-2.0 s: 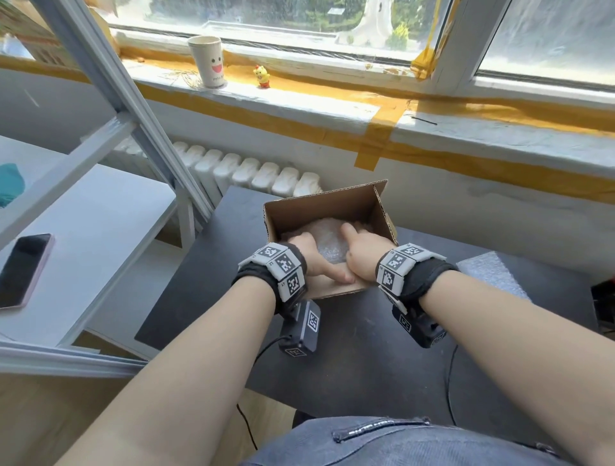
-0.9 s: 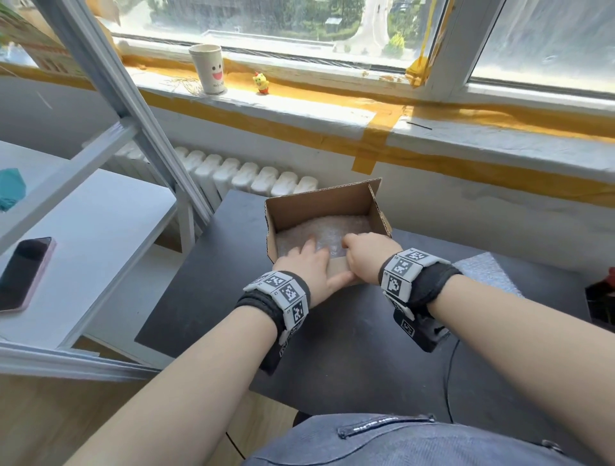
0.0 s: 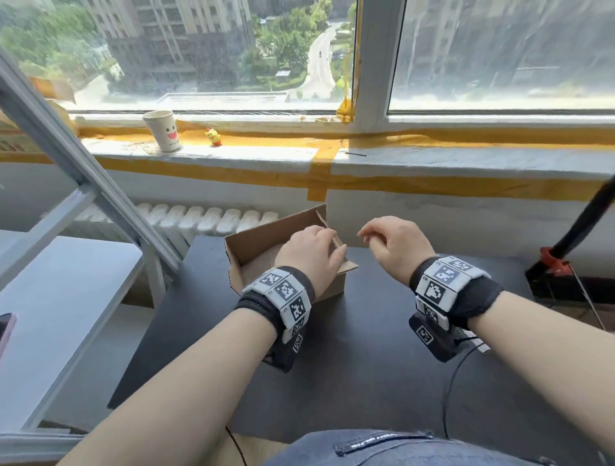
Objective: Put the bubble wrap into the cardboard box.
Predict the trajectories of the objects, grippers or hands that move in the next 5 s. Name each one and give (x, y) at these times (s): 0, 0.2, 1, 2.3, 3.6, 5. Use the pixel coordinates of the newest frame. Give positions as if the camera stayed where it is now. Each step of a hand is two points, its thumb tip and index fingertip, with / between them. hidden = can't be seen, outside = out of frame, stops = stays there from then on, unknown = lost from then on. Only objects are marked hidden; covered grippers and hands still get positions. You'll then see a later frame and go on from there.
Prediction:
bubble wrap sheet: (479, 341) (479, 341) (479, 341) (472, 254) (276, 259) (285, 263)
left hand: (342, 244)/(333, 234) (379, 243)/(370, 227) (468, 281)/(454, 268) (424, 245)/(404, 212) (261, 274)/(255, 258) (313, 309)/(282, 277)
right hand: (373, 235)/(359, 235) (411, 236)/(395, 234) (510, 283)/(495, 275) (482, 274)/(494, 264) (326, 254)/(304, 214) (304, 270)/(290, 253)

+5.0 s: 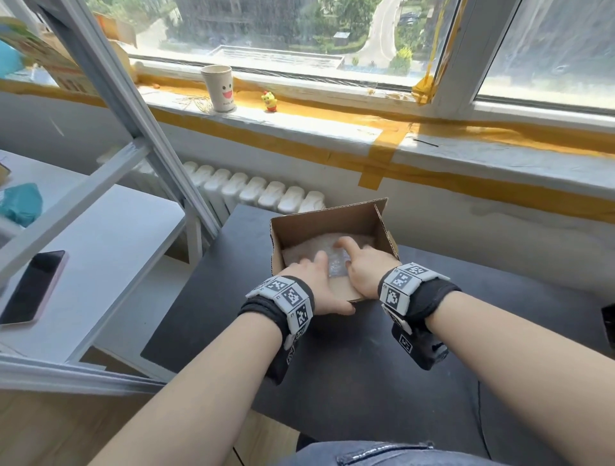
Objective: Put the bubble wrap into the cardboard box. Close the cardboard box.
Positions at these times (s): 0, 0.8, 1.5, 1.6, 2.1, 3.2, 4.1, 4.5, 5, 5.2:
left hand: (354, 311)/(323, 267) (352, 312)/(323, 267) (352, 305)/(326, 260) (349, 301)/(325, 259) (351, 300)/(331, 268) (322, 276)/(299, 246) (337, 295)/(313, 254) (309, 287)/(310, 272) (303, 260)/(291, 261) (294, 251)/(278, 245)
right hand: (350, 266)/(336, 244) (351, 262)/(342, 245) (351, 264)/(336, 246) (350, 260)/(340, 250) (343, 271)/(342, 262) (373, 222)/(339, 200) (369, 251)/(365, 229) (359, 250)/(368, 239) (370, 254)/(376, 244) (377, 248)/(380, 236)

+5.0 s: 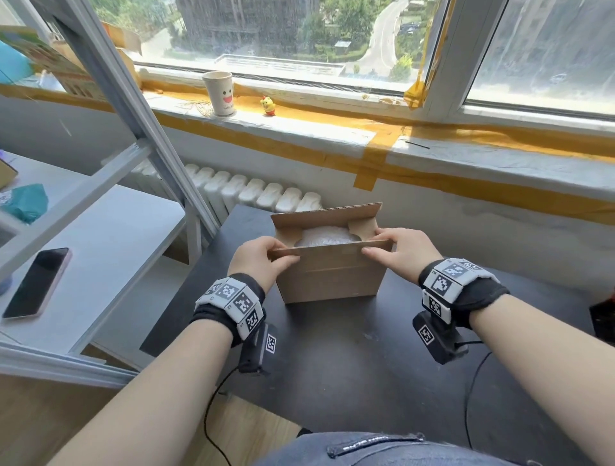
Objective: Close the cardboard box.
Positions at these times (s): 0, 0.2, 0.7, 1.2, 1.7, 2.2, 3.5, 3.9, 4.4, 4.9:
brown cardboard box: (329, 257) (329, 256) (329, 257) (328, 256) (329, 258) (327, 257) (409, 255) (440, 255) (444, 250) (439, 249)
left hand: (297, 255)/(286, 256) (289, 247)/(274, 242) (289, 247)/(280, 243) (303, 255)/(307, 253) (307, 259)/(305, 230) (312, 268)/(300, 235) (391, 261)/(385, 223) (425, 262)/(417, 223) (441, 266)/(446, 228) (420, 258)/(418, 217)
right hand: (362, 249)/(367, 241) (369, 244)/(371, 233) (369, 247)/(371, 240) (368, 245)/(367, 194) (374, 250)/(351, 231) (347, 252)/(346, 230) (419, 267)/(441, 230) (451, 271)/(476, 232) (454, 266)/(464, 229) (457, 290)/(470, 251)

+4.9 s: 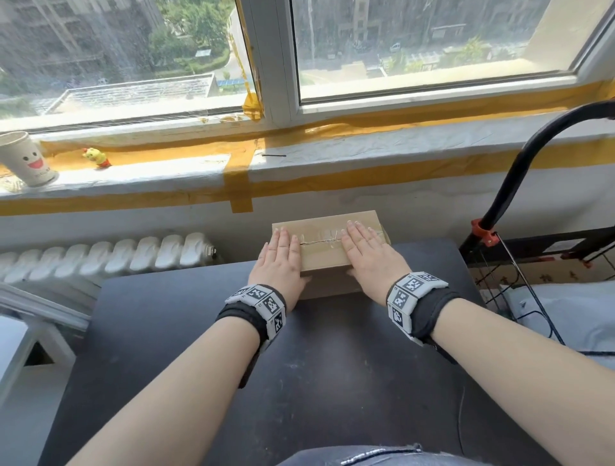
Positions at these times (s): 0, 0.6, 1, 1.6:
right hand: (354, 286)/(353, 243) (353, 298)/(367, 250) (345, 280)/(359, 233) (347, 269)/(357, 223)

